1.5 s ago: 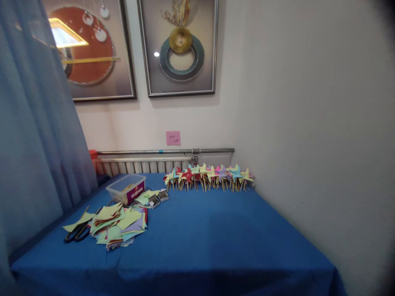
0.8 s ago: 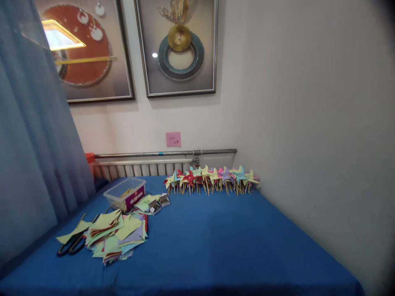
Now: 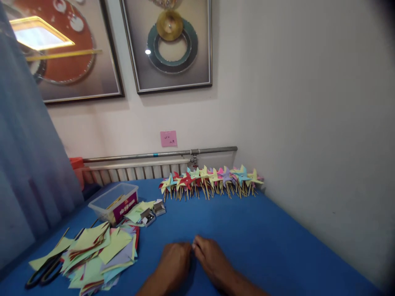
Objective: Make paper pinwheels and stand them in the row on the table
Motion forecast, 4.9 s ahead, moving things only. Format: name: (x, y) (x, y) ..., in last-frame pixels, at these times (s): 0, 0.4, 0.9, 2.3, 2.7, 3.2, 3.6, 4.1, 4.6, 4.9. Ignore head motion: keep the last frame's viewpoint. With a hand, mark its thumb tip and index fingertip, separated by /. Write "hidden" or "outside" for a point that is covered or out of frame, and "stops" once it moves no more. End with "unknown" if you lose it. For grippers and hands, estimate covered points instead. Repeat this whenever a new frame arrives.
pale yellow paper square: (116, 244) (116, 244) (116, 244) (115, 238) (110, 227) (190, 207) (191, 220) (187, 220) stops
left hand: (187, 252)/(189, 259) (194, 241)/(195, 245) (192, 244)/(194, 247) (111, 248)/(113, 253) (98, 229)/(101, 231) (189, 214)/(192, 218) (180, 211)/(180, 211) (182, 210)/(180, 213) stops
right hand: (193, 245)/(194, 255) (194, 236)/(195, 244) (194, 239)/(195, 246) (189, 233)/(194, 243) (184, 231)/(191, 238) (194, 204)/(191, 211) (191, 207)/(187, 209) (188, 210)/(183, 212) (189, 208)/(183, 210) (187, 212)/(184, 215)

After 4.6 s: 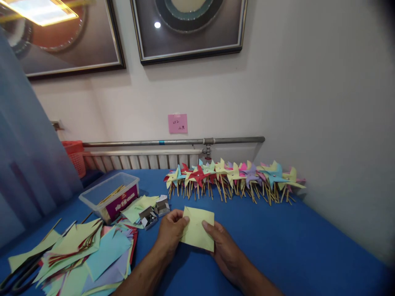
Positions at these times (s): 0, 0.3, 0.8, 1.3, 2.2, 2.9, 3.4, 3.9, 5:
pale yellow paper square: (197, 229) (197, 228) (199, 230) (202, 229) (203, 230) (203, 230) (205, 225) (200, 228) (198, 230)
left hand: (193, 216)/(188, 219) (191, 215)/(186, 218) (192, 215)/(189, 220) (191, 221)/(198, 222) (192, 224)/(200, 223) (194, 223)/(198, 224) (196, 225)/(197, 226) (199, 225)/(193, 229) (198, 225)/(189, 231)
right hand: (203, 218)/(193, 217) (198, 222)/(194, 223) (199, 223)/(194, 221) (200, 220)/(195, 220) (201, 218)/(196, 222) (200, 219)/(197, 222) (202, 221)/(199, 221) (197, 226)/(195, 226) (197, 228)/(194, 227)

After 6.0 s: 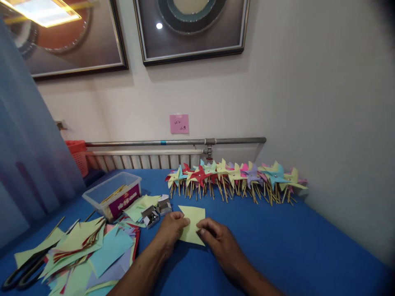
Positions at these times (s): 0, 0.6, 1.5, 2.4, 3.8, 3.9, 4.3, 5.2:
pale yellow paper square: (193, 224) (197, 229) (199, 230) (200, 230) (197, 231) (197, 231) (199, 232) (199, 234)
left hand: (192, 219)/(183, 223) (200, 224)/(191, 228) (204, 223)/(196, 229) (204, 225)/(193, 230) (198, 226)/(190, 230) (198, 226)/(191, 231) (200, 227)/(192, 232) (204, 229)/(195, 234)
right hand: (200, 229)/(195, 231) (200, 225)/(200, 231) (202, 225)/(205, 229) (202, 227)/(205, 231) (200, 227)/(198, 228) (201, 224)/(199, 229) (204, 220)/(203, 221) (203, 226)/(202, 230)

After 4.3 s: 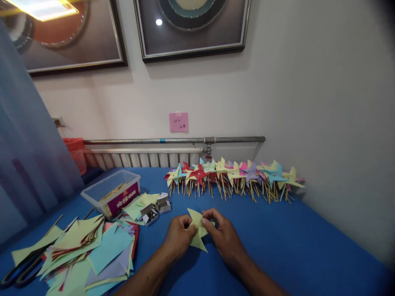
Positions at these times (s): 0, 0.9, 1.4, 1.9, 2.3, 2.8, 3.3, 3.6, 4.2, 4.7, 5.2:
pale yellow paper square: (198, 229) (198, 232) (199, 232) (198, 232) (198, 227) (200, 229) (205, 226) (208, 224) (209, 225) (207, 225) (206, 223)
left hand: (199, 225)/(192, 230) (203, 227)/(194, 231) (206, 228)/(196, 232) (206, 226)/(195, 232) (201, 221)/(192, 227) (203, 223)/(196, 227) (198, 226)/(199, 219) (194, 231)/(202, 222) (193, 233)/(205, 228) stops
right hand: (203, 218)/(202, 219) (203, 224)/(202, 228) (202, 225)/(202, 225) (202, 223)/(201, 222) (205, 212)/(207, 207) (198, 222)/(201, 223) (204, 219)/(204, 219) stops

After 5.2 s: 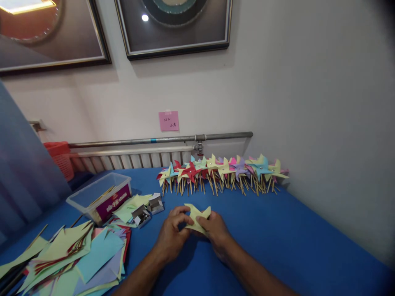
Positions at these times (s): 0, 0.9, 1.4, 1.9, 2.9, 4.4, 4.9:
left hand: (186, 229)/(195, 226) (188, 227)/(196, 230) (182, 241)/(196, 230) (189, 233)/(197, 233) (190, 226)/(193, 230) (187, 219)/(184, 216) (187, 221)/(188, 229)

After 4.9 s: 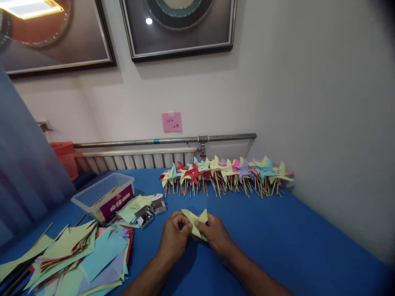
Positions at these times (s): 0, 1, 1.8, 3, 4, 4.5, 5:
left hand: (190, 223)/(191, 230) (195, 225)/(187, 212) (196, 223)/(188, 212) (144, 215)/(146, 219) (144, 213)/(146, 216) (142, 214)/(145, 216) (159, 223)/(163, 228)

